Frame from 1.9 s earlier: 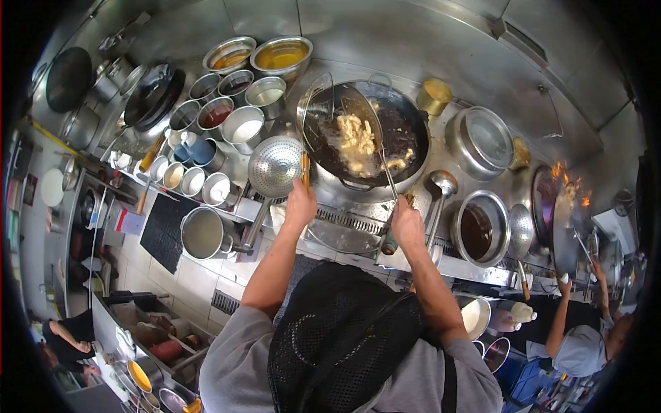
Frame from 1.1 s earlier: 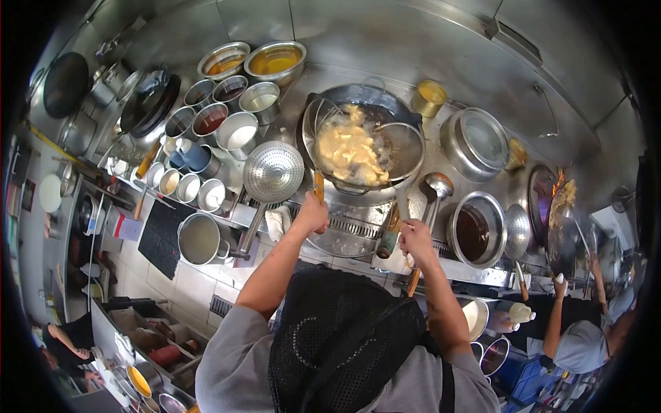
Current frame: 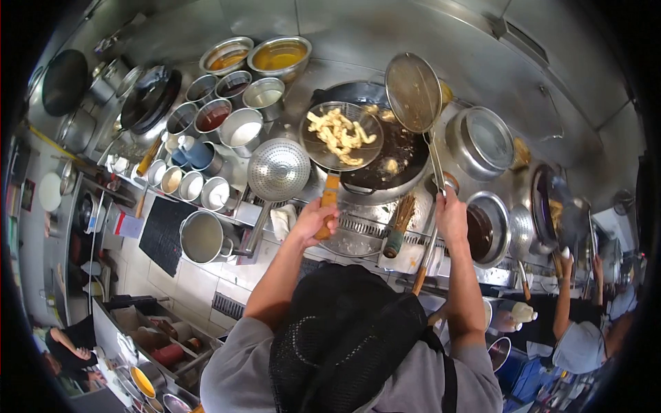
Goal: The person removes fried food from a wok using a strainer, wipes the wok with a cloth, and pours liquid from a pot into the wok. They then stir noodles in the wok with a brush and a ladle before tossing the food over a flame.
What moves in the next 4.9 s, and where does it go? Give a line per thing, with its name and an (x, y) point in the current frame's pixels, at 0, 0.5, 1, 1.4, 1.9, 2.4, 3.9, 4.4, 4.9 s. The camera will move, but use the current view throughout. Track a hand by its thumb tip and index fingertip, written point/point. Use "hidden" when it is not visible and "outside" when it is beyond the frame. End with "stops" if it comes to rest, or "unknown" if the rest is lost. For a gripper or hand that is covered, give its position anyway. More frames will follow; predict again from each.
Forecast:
wire spider strainer with wooden handle: (341, 136) (329, 104) (319, 125) (343, 126) (363, 122) (348, 99) (327, 93) (325, 115) (373, 110)
fine mesh strainer with metal handle: (413, 93) (399, 155) (389, 126) (387, 101) (422, 86) (442, 99) (351, 141) (396, 90) (395, 74)
batch of fried food pieces: (340, 134) (327, 101) (317, 124) (342, 123) (361, 120) (346, 95) (326, 89) (324, 113) (372, 107)
left hand: (336, 204)/(335, 204) (322, 179)/(320, 178) (318, 198)/(314, 196) (343, 189)/(340, 188) (353, 189)/(352, 188) (324, 171)/(324, 170) (311, 171)/(313, 170) (324, 182)/(322, 182) (365, 174)/(363, 172)
right hand: (442, 192)/(444, 187) (413, 217)/(410, 223) (403, 194)/(399, 194) (418, 195)/(419, 191) (435, 178)/(435, 176) (454, 183)/(456, 180) (390, 209)/(387, 210) (427, 189)/(429, 187) (446, 176)/(449, 167)

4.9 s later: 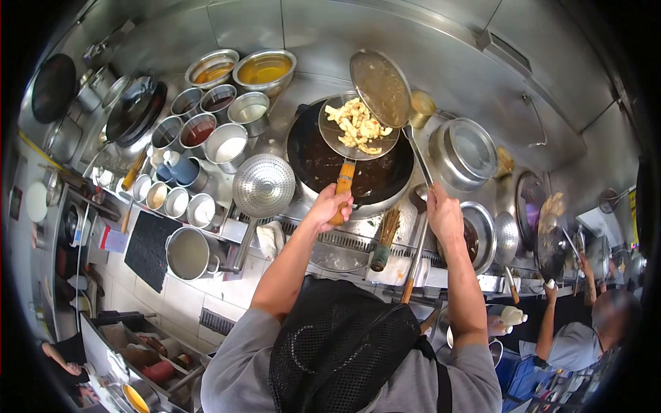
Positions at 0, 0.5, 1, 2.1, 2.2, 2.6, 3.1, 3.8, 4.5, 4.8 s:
wire spider strainer with wooden handle: (358, 127) (343, 118) (327, 93) (342, 124) (340, 125) (326, 137) (330, 135) (328, 155) outside outside
fine mesh strainer with metal handle: (380, 89) (437, 138) (438, 114) (474, 226) stops
batch of fried food pieces: (357, 124) (333, 116) (313, 89) (334, 121) (333, 124) (325, 136) (331, 136) (333, 135) (204, 396) outside
left hand: (351, 191)/(349, 189) (329, 190)/(327, 187) (309, 175)/(310, 171) (316, 218)/(321, 212) (314, 221)/(318, 215) (309, 224)/(307, 221) (320, 222)/(318, 219) (269, 297)/(270, 290) outside outside
right hand: (431, 191)/(435, 181) (448, 196)/(451, 194) (454, 200)/(457, 197) (441, 288)/(439, 291) (440, 288)/(437, 291) (442, 286)/(440, 287) (402, 243)/(405, 237) (363, 206)/(355, 205) (267, 400)/(263, 393) outside

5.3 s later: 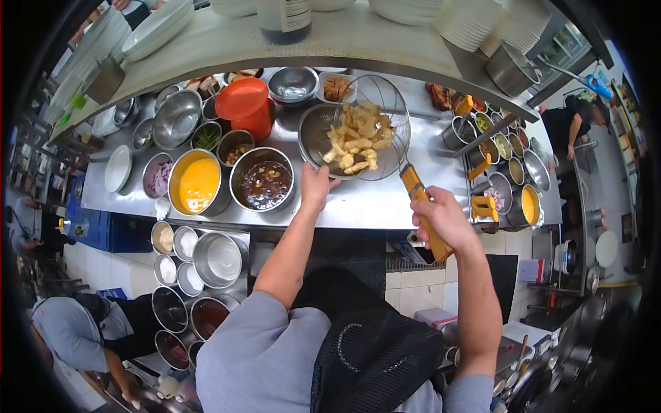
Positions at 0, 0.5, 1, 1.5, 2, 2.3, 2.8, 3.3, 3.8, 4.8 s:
wire spider strainer with wooden handle: (372, 127) (329, 118) (385, 152) (546, 299) outside outside outside outside outside outside
batch of fried food pieces: (357, 137) (328, 140) (328, 140) (328, 140) hidden hidden hidden hidden hidden hidden
left hand: (327, 164)/(323, 160) (324, 160)/(318, 156) (324, 173)/(321, 181) (464, 340)/(468, 334) outside outside outside outside outside outside
right hand: (414, 201)/(415, 206) (391, 201)/(399, 193) (429, 254)/(439, 235) (475, 337)/(472, 328) outside outside outside outside outside outside

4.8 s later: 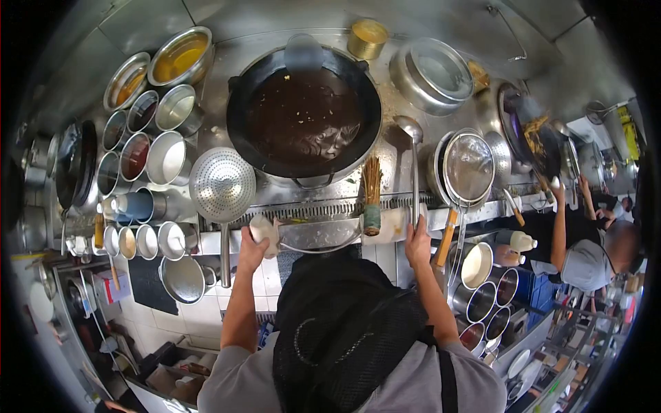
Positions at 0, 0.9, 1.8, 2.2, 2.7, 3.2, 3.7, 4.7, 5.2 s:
black wok: (304, 114) (300, 111) (306, 113) (331, 124) (391, 129) (429, 129) (434, 124) (439, 116) (441, 108)
steel ladle with wooden grip: (407, 130) (304, 40) (309, 37) (341, 45) (420, 54) (462, 67) (466, 66) (481, 69) (489, 66)
small folded white cloth: (263, 233) (305, 184) (307, 191) (326, 204) (376, 211) (420, 203) (430, 200) (437, 197) (436, 191)
left hand: (268, 236)/(257, 227) (309, 172)/(311, 171) (310, 179)/(309, 174) (327, 191)/(324, 187) (378, 198)/(376, 196) (419, 190)/(416, 186) (429, 188)/(424, 181) (433, 183)/(427, 173) (431, 177)/(419, 163)
right hand: (410, 225)/(422, 212) (353, 111)/(359, 90) (384, 76)/(385, 82) (426, 102)/(424, 97) (495, 145)/(493, 142) (519, 156)/(519, 164) (520, 157)/(519, 155) (524, 164)/(520, 158) (528, 164)/(524, 157)

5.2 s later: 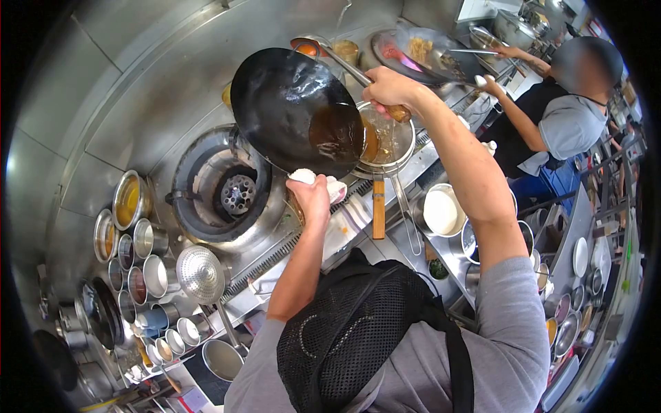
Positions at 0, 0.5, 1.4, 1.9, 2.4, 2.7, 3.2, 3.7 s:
fine mesh strainer with metal handle: (387, 135) (387, 135) (387, 135) (387, 135) (377, 130) (282, 73) (335, 102) (368, 135)
black wok: (296, 114) (323, 99) (218, 190) stops
steel ladle with wooden grip: (308, 46) (346, 34) (291, 130) (297, 143) stops
small folded white cloth: (318, 184) (327, 176) (226, 255) (221, 294) (233, 304) (232, 304) (235, 308) hidden
left hand: (316, 175)/(300, 172) (341, 174)/(318, 167) (226, 245)/(224, 242) (214, 282)/(216, 282) (235, 300)/(218, 306) (237, 306)/(219, 312) (294, 273)/(291, 265) (349, 303)/(352, 297)
right hand: (367, 95)/(364, 91) (402, 106)/(399, 91) (321, 208)/(326, 187) (335, 227)/(336, 214) (410, 218)/(407, 212) (337, 150)/(335, 142) (367, 194)/(365, 202) (449, 298)/(445, 294)

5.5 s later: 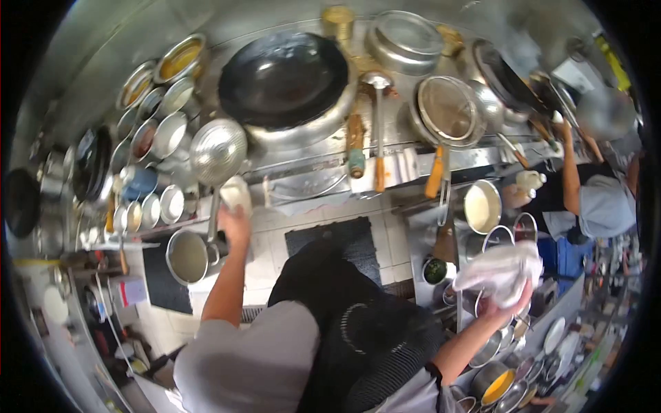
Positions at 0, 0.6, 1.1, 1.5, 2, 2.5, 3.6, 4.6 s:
wire spider strainer with wooden handle: (448, 114) (448, 114) (448, 114) (448, 114) (447, 116) (436, 86) (214, 158) (223, 145)
fine mesh strainer with metal handle: (446, 107) (446, 107) (446, 107) (446, 107) (444, 110) (429, 81) (212, 155) (223, 143)
small folded white cloth: (236, 195) (310, 160) (410, 101) (401, 136) (430, 182) (429, 178) (240, 245) (407, 108)
crumpled white towel: (501, 271) (497, 159) (482, 147) (496, 164) (464, 186) (466, 180) (286, 207) (488, 145)
left hand: (244, 204)/(227, 200) (315, 147)/(309, 141) (406, 91)/(398, 99) (394, 122)/(395, 134) (443, 191)/(439, 183) (444, 187)/(438, 170) (238, 228)/(241, 224) (410, 109)/(405, 108)
right hand: (520, 281)/(525, 268) (509, 146)/(504, 145) (487, 135)/(478, 132) (509, 157)/(504, 152) (459, 175)/(464, 178) (453, 169)/(455, 157) (278, 201)/(283, 187) (486, 132)/(479, 133)

